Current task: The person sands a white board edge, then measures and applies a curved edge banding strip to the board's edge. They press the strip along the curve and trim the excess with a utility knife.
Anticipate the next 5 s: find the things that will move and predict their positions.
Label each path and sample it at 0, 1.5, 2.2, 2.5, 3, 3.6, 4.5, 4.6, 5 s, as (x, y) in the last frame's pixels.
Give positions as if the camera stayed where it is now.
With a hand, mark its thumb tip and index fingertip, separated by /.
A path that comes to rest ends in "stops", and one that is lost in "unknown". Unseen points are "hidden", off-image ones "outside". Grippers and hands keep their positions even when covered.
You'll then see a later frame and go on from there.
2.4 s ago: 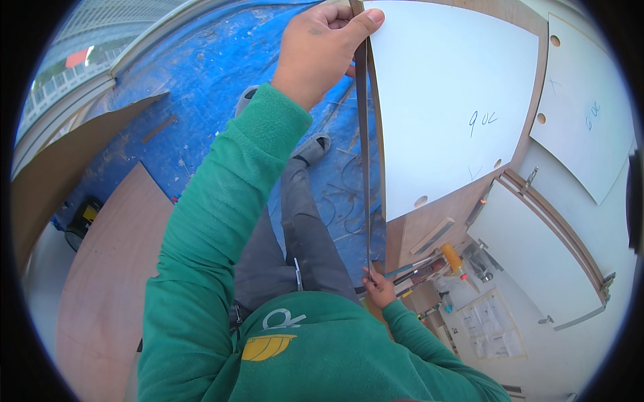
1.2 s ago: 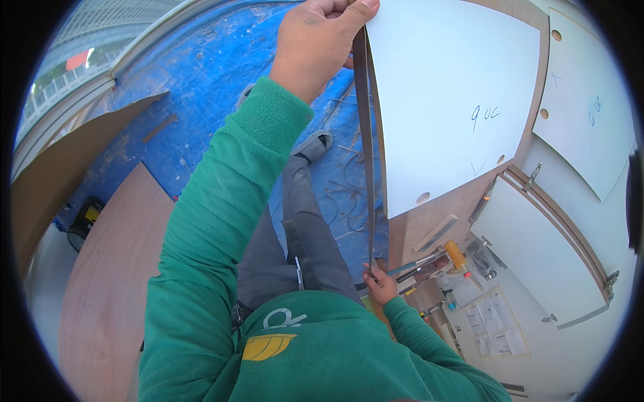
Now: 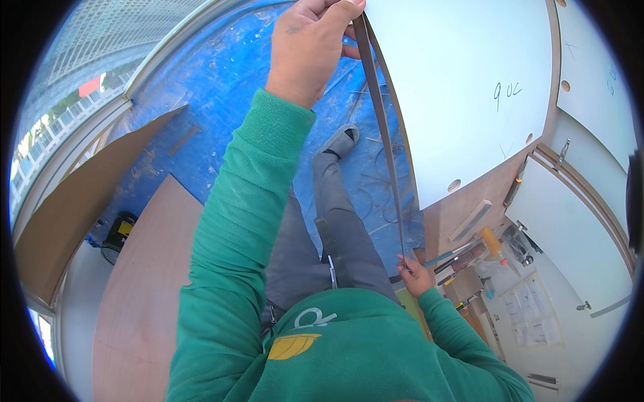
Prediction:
left hand: outside/(365, 1) outside/(359, 1) outside outside outside (374, 20)/(368, 17) (377, 24)/(366, 18) stops

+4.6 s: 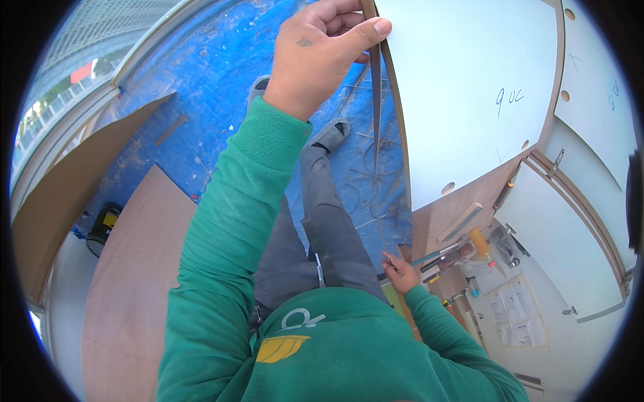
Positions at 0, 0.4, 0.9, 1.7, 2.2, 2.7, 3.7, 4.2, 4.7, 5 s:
brown edge banding strip: (376, 131) (383, 132) (387, 133) (393, 129) (394, 127) (393, 133) (394, 160) stops
left hand: (386, 18)/(374, 9) (388, 19)/(375, 8) (391, 17)/(376, 8) outside outside outside (397, 67)/(384, 49) (396, 69)/(386, 51) (397, 69)/(389, 53) (399, 68)/(391, 57)

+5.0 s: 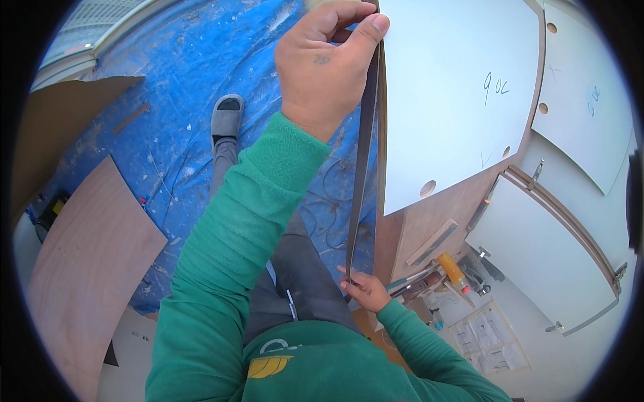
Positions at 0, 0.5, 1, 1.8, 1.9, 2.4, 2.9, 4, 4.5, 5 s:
brown edge banding strip: (362, 156) (363, 164) (363, 166) (359, 184) (361, 186) (364, 191) (363, 191) (358, 228) (354, 233) (356, 243)
left hand: (383, 18)/(374, 12) (389, 65)/(373, 52) (389, 65)/(375, 56) (391, 82)/(379, 47) (387, 91)/(372, 62) (391, 100)/(377, 82) (392, 104)/(383, 58) (389, 153)/(377, 137) (388, 160)/(377, 147) (388, 183)/(374, 167)

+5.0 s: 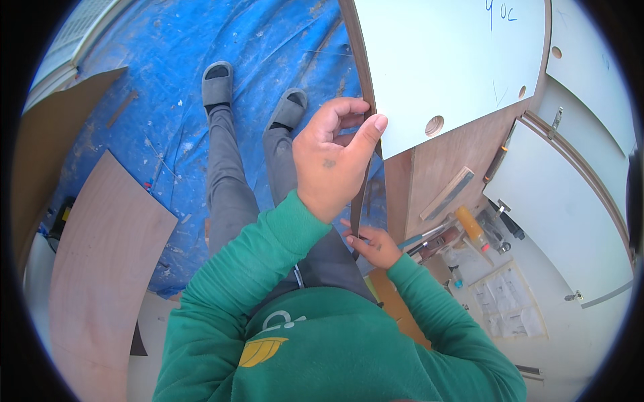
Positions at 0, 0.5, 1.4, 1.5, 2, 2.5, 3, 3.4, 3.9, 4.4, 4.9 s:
brown edge banding strip: (358, 196) (358, 209) (371, 147) (374, 153) (388, 171) (376, 120) stops
left hand: (383, 120)/(365, 104) (384, 141)/(368, 125) (385, 171)/(372, 156) (383, 174)/(372, 158) (373, 162)/(370, 153) (373, 160)/(363, 122) (404, 123)/(346, 44) unknown
right hand: (349, 241)/(344, 223) (347, 244)/(341, 224) (354, 249)/(343, 223) (358, 250)/(345, 221) (376, 238)/(369, 202) (469, 99)/(479, 62) outside outside outside outside outside

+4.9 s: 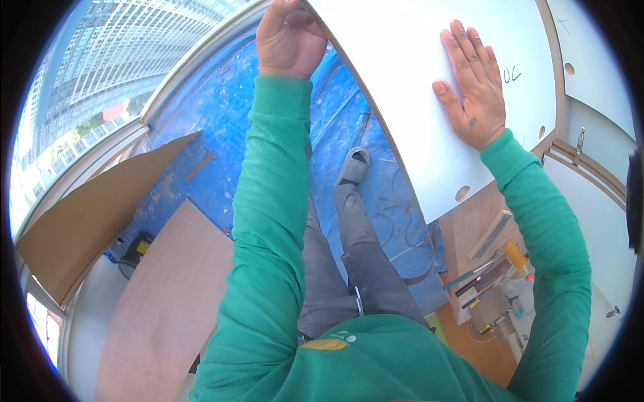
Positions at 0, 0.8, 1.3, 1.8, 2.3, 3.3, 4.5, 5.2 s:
white board marked 9 UC: (438, 80) (429, 123) (480, 99) (480, 99) (480, 99) (475, 64) hidden hidden
brown edge banding strip: (416, 201) (446, 237) (425, 241) (425, 241) (425, 241) hidden hidden (516, 330)
left hand: outside outside (304, 234)/(298, 227) (551, 387)/(537, 389) (509, 299)/(511, 265) outside unknown
right hand: (436, 83)/(441, 35) (436, 81)/(449, 29) (464, 227)/(455, 231) (464, 265)/(457, 268) (466, 263)/(464, 262) (489, 133)/(480, 144) (595, 269)/(600, 241) (571, 238)/(570, 217)

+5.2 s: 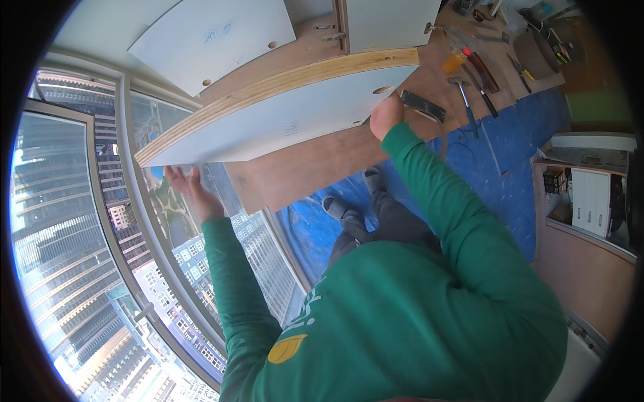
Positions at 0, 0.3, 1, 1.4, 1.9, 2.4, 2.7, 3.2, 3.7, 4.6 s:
white board marked 9 UC: (287, 119) (307, 110) (328, 92) (323, 92) (318, 99) (310, 110) (309, 100) (331, 96) (338, 87) (330, 99)
brown edge banding strip: (443, 146) (448, 149) (416, 102) (410, 99) (406, 99) (398, 100) (401, 94) (405, 80) (406, 76) (412, 99)
black-faced wooden sanding block: (424, 106) (424, 106) (424, 106) (425, 106) (509, 91) (499, 72) (498, 72) (498, 72) (498, 72) hidden
black and orange utility knife: (394, 57) (394, 57) (394, 57) (394, 57) (394, 57) (394, 57) (394, 57) (394, 57) (390, 66) (371, 147)
left hand: (196, 164)/(169, 158) (309, 80)/(301, 15) (288, 89)/(278, 61) (274, 95)/(271, 62) (269, 98)/(266, 62) (262, 111)/(258, 74) (271, 101)/(262, 72) (281, 109)/(266, 89) (295, 101)/(279, 78) (281, 98)/(272, 80)
right hand: (379, 85)/(367, 84) (374, 80)/(359, 80) (440, 136)/(445, 128) (435, 128)/(434, 108) (496, 103)/(501, 111) (493, 86)/(500, 87) (411, 80)/(413, 70) (397, 72)/(392, 57) (406, 81)/(406, 70) (367, 160)/(369, 153)

